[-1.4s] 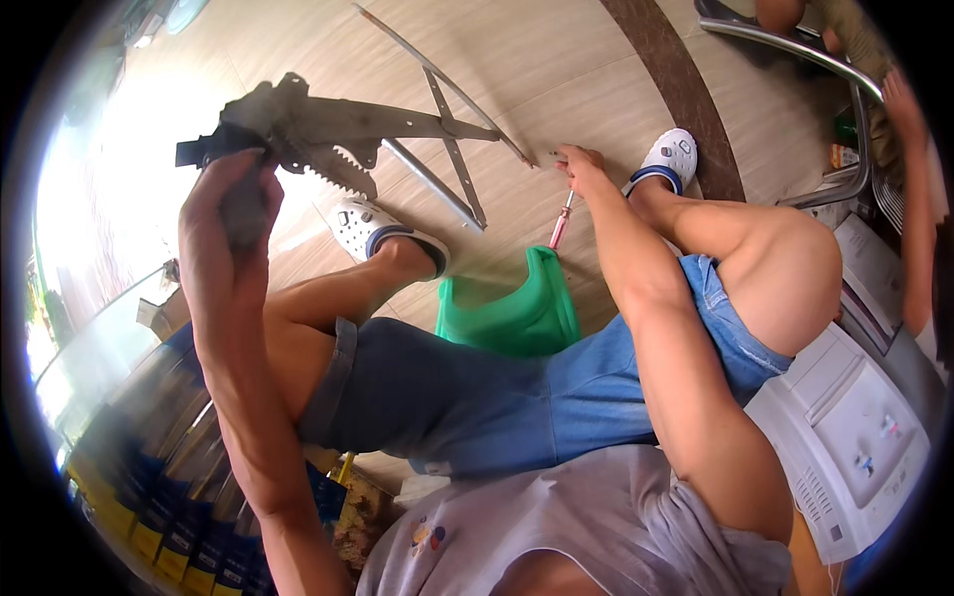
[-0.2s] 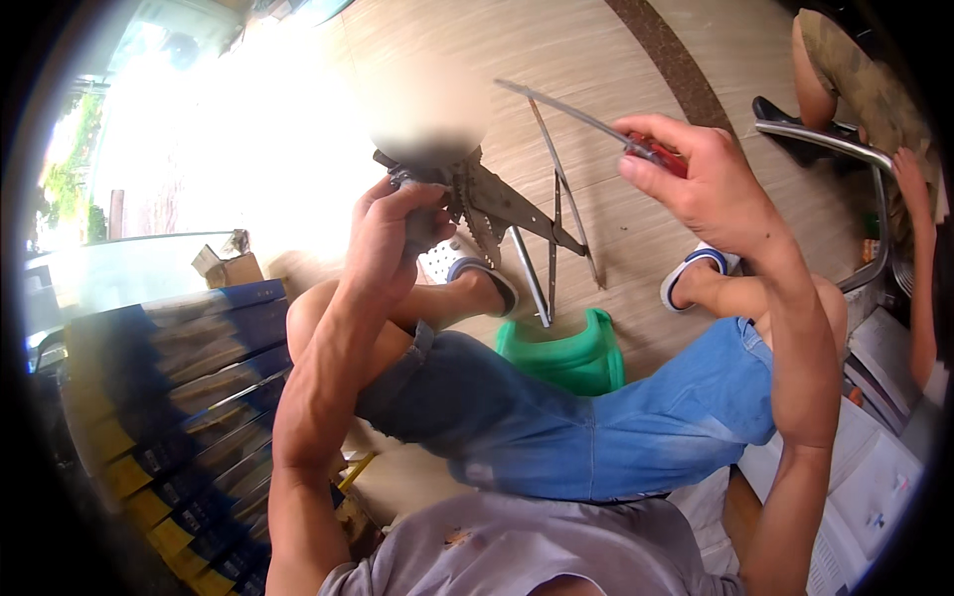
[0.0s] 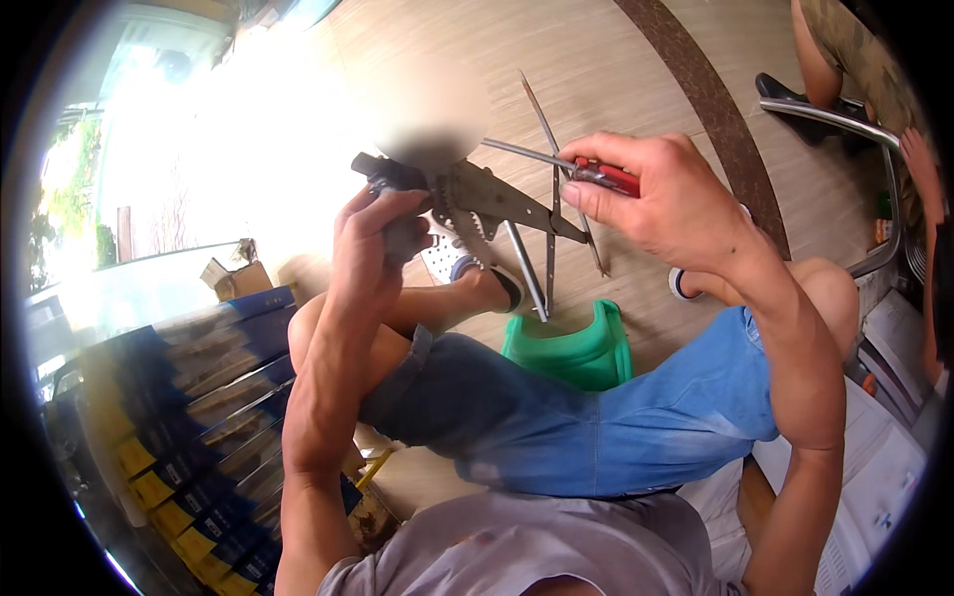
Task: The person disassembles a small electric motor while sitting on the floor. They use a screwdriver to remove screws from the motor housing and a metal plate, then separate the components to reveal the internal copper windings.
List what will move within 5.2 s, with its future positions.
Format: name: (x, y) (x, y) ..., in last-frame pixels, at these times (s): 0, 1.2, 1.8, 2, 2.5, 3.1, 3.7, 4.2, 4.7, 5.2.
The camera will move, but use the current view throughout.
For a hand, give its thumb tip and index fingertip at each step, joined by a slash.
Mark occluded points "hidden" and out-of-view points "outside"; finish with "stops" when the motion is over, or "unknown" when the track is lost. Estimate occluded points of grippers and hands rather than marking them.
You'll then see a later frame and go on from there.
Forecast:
window regulator with motor and toothed metal plate: (459, 191) (408, 153) (405, 154) (404, 153) (401, 152) (406, 153) (421, 144) (440, 130) stops
red-handled screwdriver: (574, 167) (541, 162) (527, 164) (527, 163) (526, 164) (522, 154) (517, 131) (567, 132) (567, 98) (568, 104)
left hand: (411, 192)/(415, 183) (338, 162)/(356, 146) (337, 162)/(354, 150) (336, 163)/(355, 150) (336, 163)/(351, 150) (354, 160)/(369, 150) (371, 144)/(385, 133) (384, 125)/(395, 120) (389, 120)/(402, 119) (391, 120)/(404, 121)
right hand: (578, 188)/(574, 159) (547, 184)/(543, 151) (533, 187)/(529, 150) (537, 184)/(532, 150) (538, 185)/(531, 151) (539, 165)/(547, 161) (552, 145)/(567, 128) (600, 85)/(591, 88) (618, 49)/(600, 38) (624, 62)/(599, 55)

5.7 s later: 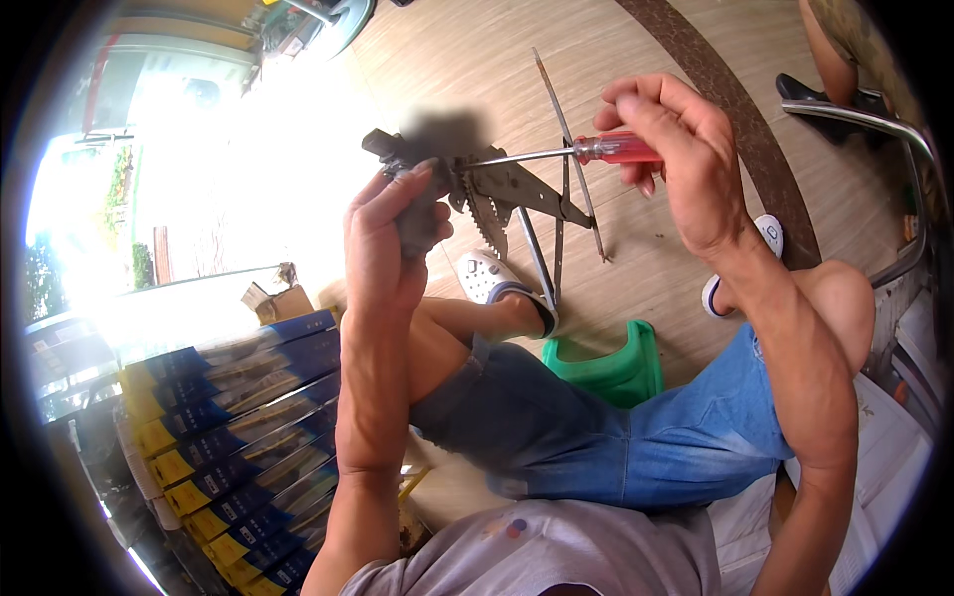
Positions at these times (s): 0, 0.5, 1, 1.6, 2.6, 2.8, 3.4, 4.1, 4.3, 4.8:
right hand: (631, 93)/(612, 89) (620, 99)/(606, 97) (635, 87)/(623, 97) (630, 100)/(616, 90) (630, 98)/(619, 85) (627, 101)/(616, 89) (629, 96)/(617, 92) (626, 111)/(615, 91) (631, 111)/(620, 84) (623, 141)/(608, 114)

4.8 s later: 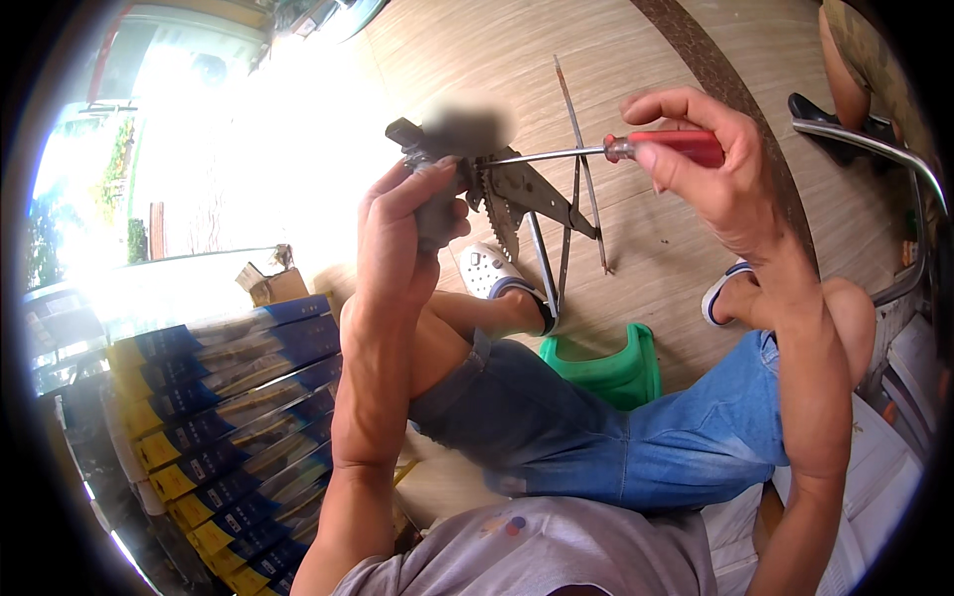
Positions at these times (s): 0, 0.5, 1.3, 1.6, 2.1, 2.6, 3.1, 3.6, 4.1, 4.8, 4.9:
red-handled screwdriver: (610, 149) (609, 165) (552, 152) (680, 121) (674, 138) (669, 155) (657, 141) (651, 152) (647, 149) (635, 168) (633, 165)
left hand: (442, 162)/(453, 157) (438, 164)/(450, 161) (446, 161)/(459, 156) (451, 157)/(464, 154) (453, 160)/(463, 157) (458, 159)/(470, 156) (456, 164)/(468, 161) (465, 163)/(475, 156) (468, 165)/(481, 158) stops
right hand: (648, 147)/(635, 119) (639, 179)/(642, 162) (594, 154)/(597, 149) (575, 149)/(580, 150) (570, 148)/(567, 145) (560, 155)/(549, 147) (541, 157)/(537, 154) (531, 162)/(529, 158) (530, 170)/(526, 165) (523, 178)/(520, 174) (523, 177)/(518, 172)

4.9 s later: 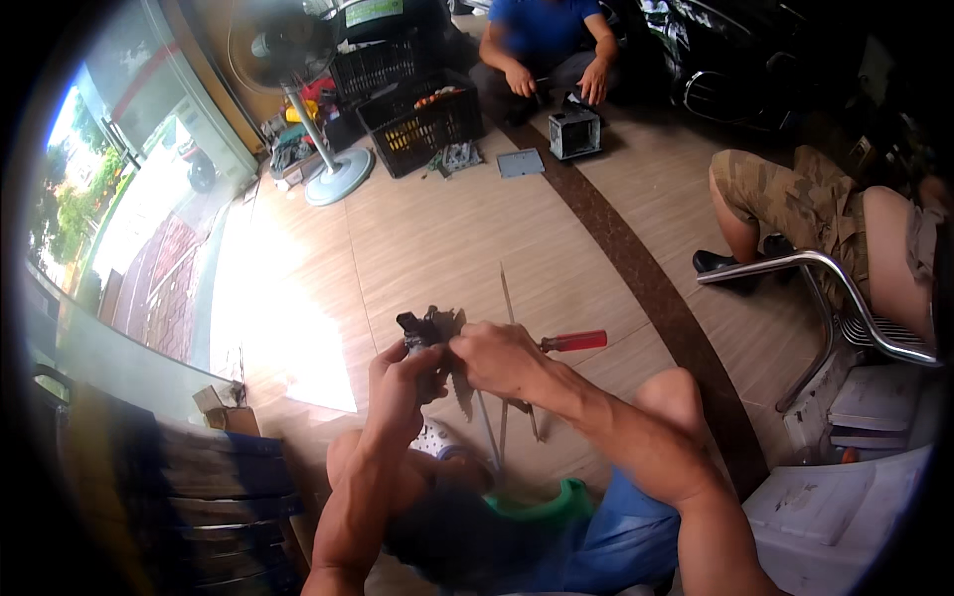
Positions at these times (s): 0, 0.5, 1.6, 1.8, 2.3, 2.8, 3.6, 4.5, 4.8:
window regulator with motor and toothed metal plate: (444, 343) (449, 353) (455, 352) (453, 350) (447, 364) (448, 359) stops
red-handled screwdriver: (552, 344) (569, 346) (608, 474) (622, 476) (608, 304) (577, 342) (542, 344) (537, 343) (524, 332)
left hand: (435, 349)/(440, 342) (436, 353)/(441, 347) (414, 345)/(422, 343) (420, 344)/(429, 343) (419, 359)/(427, 355) stops
right hand: (471, 357)/(467, 353) (481, 351)/(484, 353) (592, 422)/(588, 429) (603, 420)/(601, 429) (586, 285)/(581, 300) (580, 358)/(572, 348) (542, 351)/(536, 340) (538, 350)/(531, 339) (539, 345)/(535, 332)

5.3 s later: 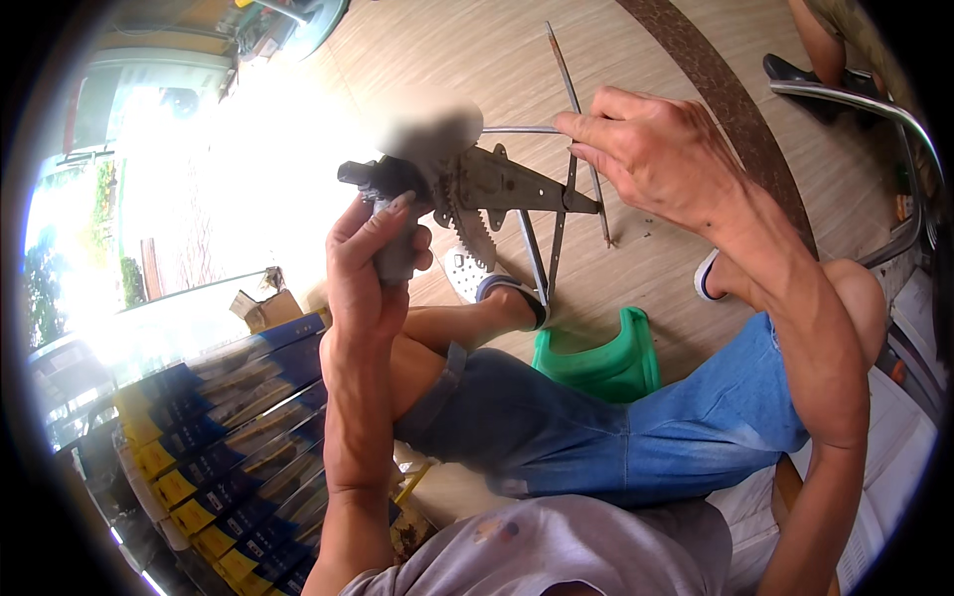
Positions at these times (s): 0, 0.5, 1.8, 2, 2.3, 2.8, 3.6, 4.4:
red-handled screwdriver: (555, 130) (565, 131) (569, 137) (554, 139) (584, 140) (567, 118) (579, 132) (564, 120)
right hand: (586, 139)/(575, 129) (584, 145)/(571, 121) (577, 146)/(567, 131) (568, 141)/(568, 138) (574, 109)/(578, 152) (575, 127)/(580, 134) (592, 132)/(600, 141) (578, 121)/(610, 115)

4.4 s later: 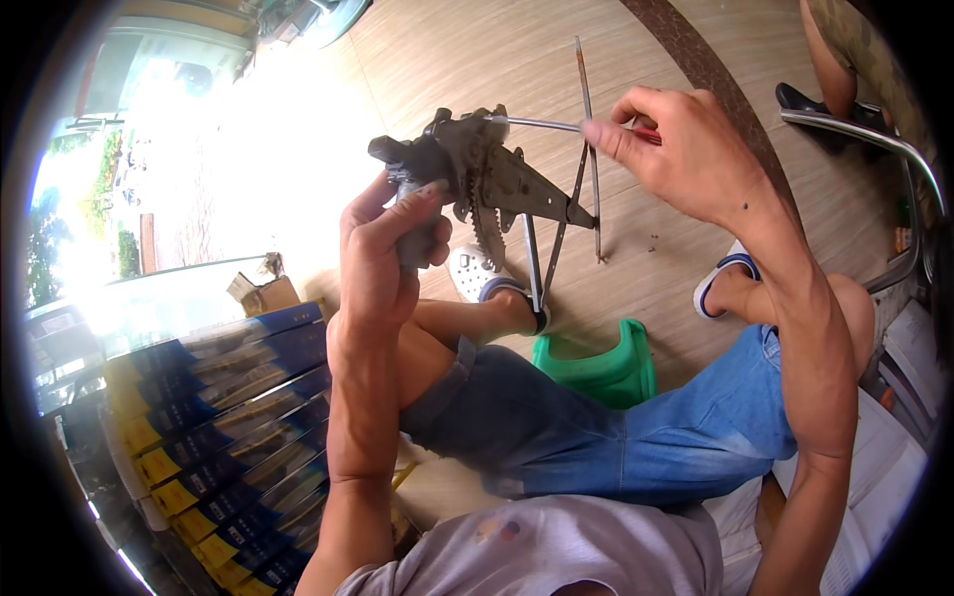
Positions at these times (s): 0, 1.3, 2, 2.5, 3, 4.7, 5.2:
red-handled screwdriver: (587, 128) (617, 117) (662, 111) (658, 114) (662, 130) (653, 129) (658, 144)
left hand: (432, 185)/(440, 167) (443, 186)/(448, 166) (444, 186)/(452, 171) (445, 186)/(451, 172) (447, 186)/(454, 173) (453, 184)/(456, 172) (455, 187)/(460, 172)
right hand: (602, 130)/(630, 127) (549, 113)/(571, 109) (546, 114)/(554, 111) (527, 116)/(550, 114) (538, 115)/(534, 107) (517, 114)/(528, 114) (516, 116)/(520, 109)

